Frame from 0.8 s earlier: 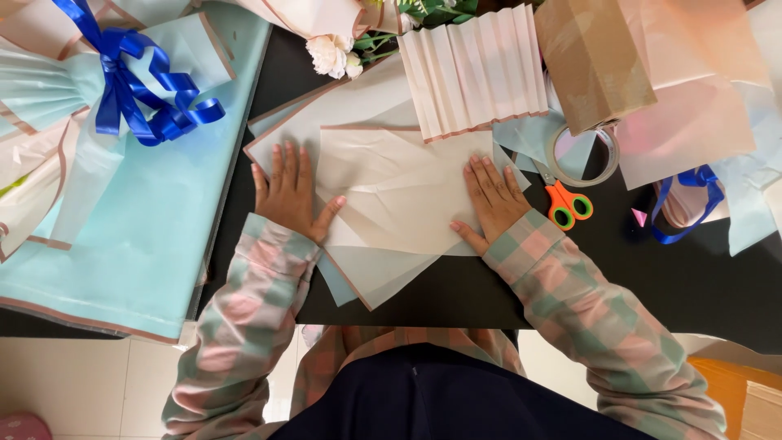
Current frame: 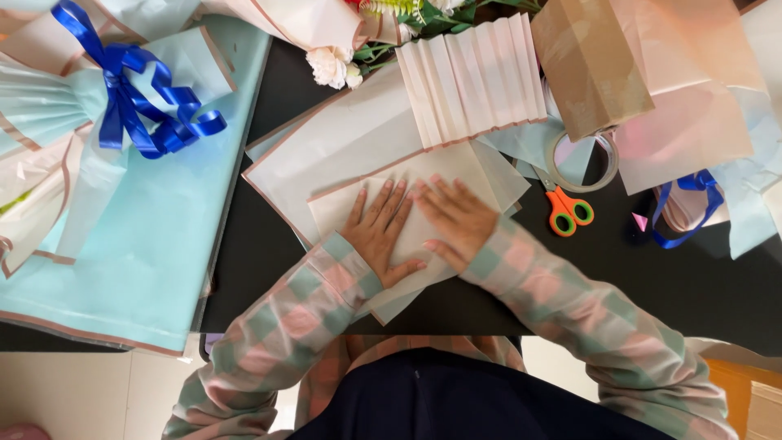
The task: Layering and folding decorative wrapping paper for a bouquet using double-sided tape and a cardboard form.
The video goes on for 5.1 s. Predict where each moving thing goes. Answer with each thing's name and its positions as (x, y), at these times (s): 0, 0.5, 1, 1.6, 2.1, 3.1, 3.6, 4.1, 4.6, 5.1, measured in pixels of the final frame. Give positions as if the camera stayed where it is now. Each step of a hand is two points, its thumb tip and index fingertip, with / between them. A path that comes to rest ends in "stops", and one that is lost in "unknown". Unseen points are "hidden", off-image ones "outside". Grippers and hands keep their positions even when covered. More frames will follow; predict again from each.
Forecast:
cream wrapping paper sheet with pink border: (413, 220) (411, 219) (413, 215) (413, 216) (410, 221) (437, 134) (449, 125) (373, 135) (397, 169) (411, 183)
left hand: (429, 268)/(412, 196) (427, 267)/(408, 191) (431, 273)/(417, 195) (421, 253)/(397, 185) (362, 203)/(336, 168) (371, 201)/(346, 190) (387, 214)/(373, 185) (357, 188)/(346, 187) (382, 266)/(375, 278) (343, 192)/(344, 176)
right hand: (422, 243)/(412, 198) (443, 195)/(453, 144) (424, 224)/(417, 179) (446, 192)/(450, 147) (444, 192)/(455, 143) (471, 184)/(449, 155) (460, 185)/(474, 170) (467, 184)/(478, 181) (484, 163)/(496, 164) (483, 160)/(482, 160)

